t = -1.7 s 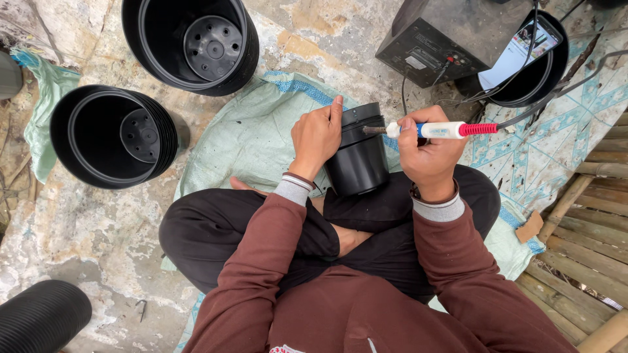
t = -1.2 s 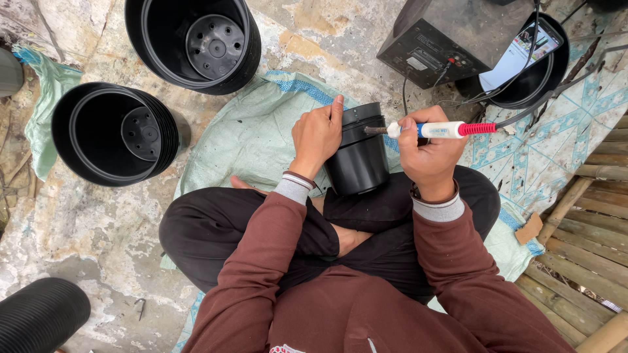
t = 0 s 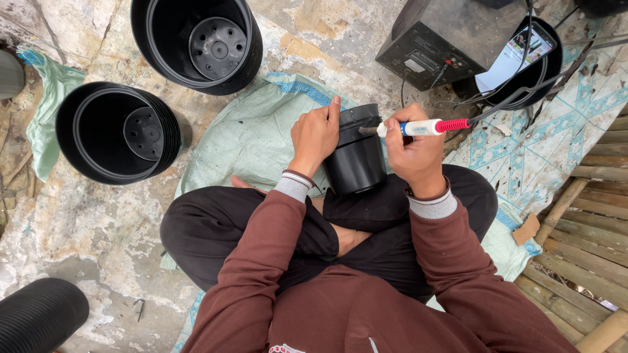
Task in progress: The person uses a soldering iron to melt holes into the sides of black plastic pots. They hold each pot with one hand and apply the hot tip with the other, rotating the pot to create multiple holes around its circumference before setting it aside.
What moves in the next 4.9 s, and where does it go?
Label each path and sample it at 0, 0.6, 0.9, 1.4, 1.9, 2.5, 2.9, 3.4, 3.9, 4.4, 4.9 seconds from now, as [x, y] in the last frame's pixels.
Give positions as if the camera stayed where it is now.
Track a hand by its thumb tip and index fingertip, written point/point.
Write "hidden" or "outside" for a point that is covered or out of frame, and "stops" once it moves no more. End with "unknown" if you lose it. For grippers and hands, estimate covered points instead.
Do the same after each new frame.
white soldering iron with red end: [414, 128] [408, 126] [404, 131] [444, 83] [430, 96] [457, 116] [442, 131] [430, 132] [423, 132] stops
dusty dark pot with perforated rim: [352, 128] [353, 128] [353, 128] [360, 110] [365, 131] [358, 128] stops
glossy black plastic pot: [353, 158] [354, 157] [353, 158] [361, 159] [363, 171] [358, 159] stops
left hand: [339, 99]/[330, 132] [337, 98]/[331, 130] [338, 97]/[331, 129] [293, 93]/[313, 106] [324, 116]/[342, 99] [336, 100]/[332, 128] [338, 99]/[333, 129] [340, 99]/[335, 128] stops
right hand: [389, 119]/[391, 126] [385, 117]/[388, 125] [384, 123]/[387, 128] [455, 75]/[435, 70] [423, 86]/[413, 90] [437, 103]/[433, 105] [417, 120]/[414, 124] [407, 123]/[404, 126] stops

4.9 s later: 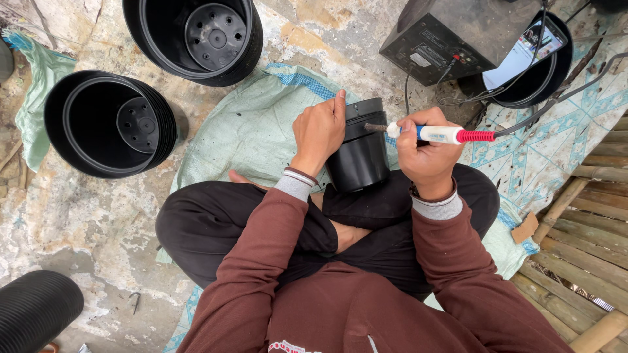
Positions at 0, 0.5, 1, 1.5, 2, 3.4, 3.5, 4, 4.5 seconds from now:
white soldering iron with red end: [430, 132] [424, 131] [418, 128] [407, 128] [438, 137] [479, 90] [481, 91] [487, 91] [476, 83]
dusty dark pot with perforated rim: [357, 122] [357, 123] [357, 122] [357, 121] [357, 119] [30, 146] [23, 145] outside outside
glossy black plastic pot: [357, 153] [357, 154] [357, 154] [355, 154] [356, 153] [84, 133] [86, 132] [97, 129] [97, 129]
left hand: [344, 93]/[339, 122] [343, 94]/[339, 121] [343, 94]/[340, 118] [340, 94]/[336, 121] [338, 95]/[333, 122] [120, 173]/[99, 175] [114, 168]/[93, 172] [105, 147]/[77, 176] [212, 58]/[207, 47]
right hand: [407, 120]/[405, 125] [400, 120]/[399, 124] [394, 117]/[395, 122] [387, 119]/[390, 124] [413, 125]/[414, 126] [497, 73]/[477, 87] [494, 73]/[476, 87] [493, 72]/[474, 86] [476, 66]/[464, 77]

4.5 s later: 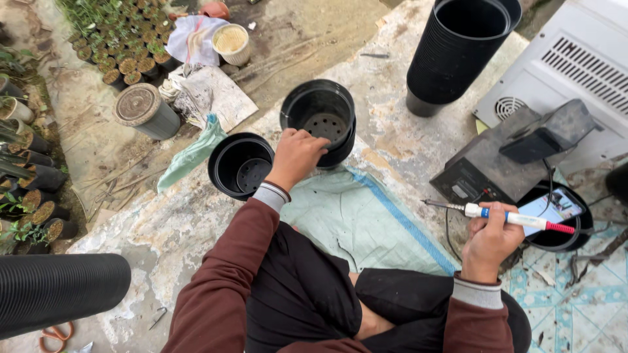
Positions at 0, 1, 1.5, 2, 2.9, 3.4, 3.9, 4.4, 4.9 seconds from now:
white soldering iron with red end: [498, 215] [488, 212] [488, 215] [483, 213] [488, 207] [444, 210] [448, 210] [444, 208] [441, 208]
dusty dark pot with perforated rim: [318, 116] [321, 120] [320, 119] [308, 112] [397, 193] [405, 230] [404, 234] stops
glossy black plastic pot: [321, 132] [321, 132] [321, 129] [314, 123] [408, 218] [404, 266] stops
left hand: [326, 152]/[326, 146] [337, 153]/[329, 149] [335, 153]/[327, 151] [329, 145]/[324, 141] [390, 232]/[379, 207] [390, 262]/[391, 234] [386, 228]/[367, 231] [400, 236]/[390, 233] [392, 240]/[372, 237]
right hand: [498, 203]/[490, 209] [490, 200]/[478, 206] [491, 205]/[480, 211] [483, 203]/[473, 208] [492, 211]/[494, 193] [437, 208]/[438, 198] [438, 203]/[437, 198] [435, 203]/[433, 202] [433, 202]/[431, 201]

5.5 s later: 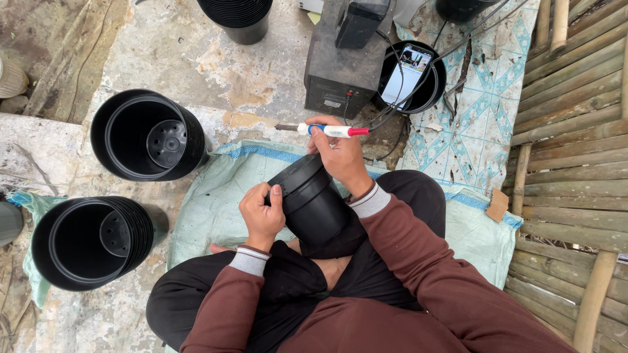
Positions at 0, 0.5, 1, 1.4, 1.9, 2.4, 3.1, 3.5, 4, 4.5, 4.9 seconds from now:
white soldering iron with red end: [322, 129] [334, 128] [356, 137] [351, 149] [344, 151] [343, 151] [334, 150] [326, 151] [355, 143] [333, 123] [330, 127]
dusty dark pot with perforated rim: [299, 183] [299, 178] [294, 174] [293, 168] [292, 169] [292, 168] [293, 169] [291, 169] [291, 169] [295, 158] [296, 170]
glossy black plastic pot: [314, 212] [310, 204] [306, 199] [304, 193] [302, 193] [302, 192] [302, 193] [302, 193] [302, 193] [310, 197] [305, 203]
left hand: [278, 185]/[270, 202] [272, 175]/[267, 197] [267, 161]/[273, 180] [273, 151]/[279, 172] [274, 150]/[283, 167] [274, 150]/[283, 166] [275, 151]/[284, 167] [273, 151]/[283, 167] [272, 151]/[280, 171] [234, 159]/[255, 162] [272, 168]/[276, 165]
right hand: [313, 130]/[308, 123] [326, 127]/[317, 122] [336, 134]/[335, 137] [331, 147]/[331, 150] [323, 150]/[324, 152] [323, 149]/[324, 152] [313, 150]/[315, 155] [305, 151]/[309, 155] [333, 138]/[333, 141] [344, 106]/[325, 114] [320, 122]/[317, 126]

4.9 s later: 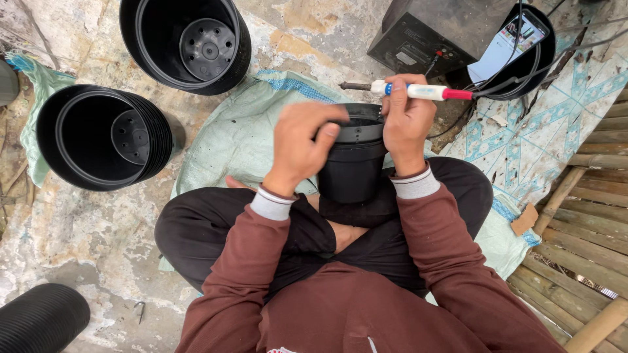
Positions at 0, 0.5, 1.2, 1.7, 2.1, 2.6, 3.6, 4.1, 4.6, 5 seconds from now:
white soldering iron with red end: [406, 89] [445, 107] [417, 127] [412, 124] [401, 124] [396, 121] [442, 118] [404, 81] [407, 88] [430, 88]
dusty dark pot with perforated rim: [353, 129] [340, 124] [342, 124] [340, 124] [341, 124] [339, 124] [340, 122] [350, 106] [354, 128] [351, 121]
glossy black plastic pot: [351, 169] [343, 155] [344, 155] [342, 154] [342, 155] [342, 155] [343, 155] [353, 156] [350, 166] [352, 155]
left hand: [334, 121]/[333, 117] [326, 99]/[321, 127] [326, 96]/[321, 126] [327, 95]/[324, 123] [328, 96]/[324, 126] [326, 96]/[321, 128] [322, 96]/[317, 125] [277, 91]/[304, 107] [338, 116]/[342, 112] [328, 104]/[321, 129]
right hand: [398, 79]/[390, 82] [423, 95]/[424, 99] [391, 116]/[393, 122] [385, 114]/[387, 120] [374, 114]/[380, 121] [369, 113]/[375, 120] [416, 104]/[416, 108] [424, 74]/[400, 71] [400, 80]/[392, 82] [416, 79]/[413, 76]

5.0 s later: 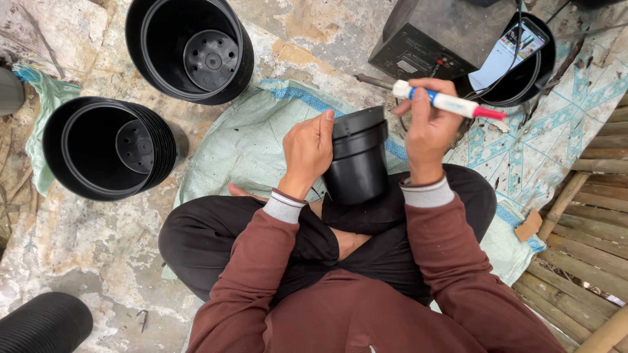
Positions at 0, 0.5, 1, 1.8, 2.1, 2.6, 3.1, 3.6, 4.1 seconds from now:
white soldering iron with red end: [433, 97] [424, 137] [414, 137] [407, 129] [402, 128] [396, 128] [479, 129] [523, 111] [473, 100]
dusty dark pot with perforated rim: [354, 130] [343, 129] [342, 129] [344, 131] [343, 131] [343, 130] [339, 123] [291, 90] outside
glossy black plastic pot: [355, 164] [346, 160] [346, 159] [347, 160] [346, 161] [346, 161] [344, 154] [297, 128] [60, 158]
left hand: [331, 113]/[324, 138] [325, 105]/[323, 131] [325, 105]/[323, 132] [328, 105]/[326, 131] [327, 106]/[326, 131] [327, 106]/[325, 132] [312, 98]/[312, 125] [221, 110]/[253, 96] [61, 199]/[45, 205]
right hand: [418, 88]/[415, 86] [398, 127]/[399, 128] [390, 127]/[391, 129] [381, 122]/[385, 127] [378, 121]/[382, 128] [372, 122]/[377, 129] [460, 110]/[454, 118] [544, 98]/[520, 108] [492, 85]/[473, 100]

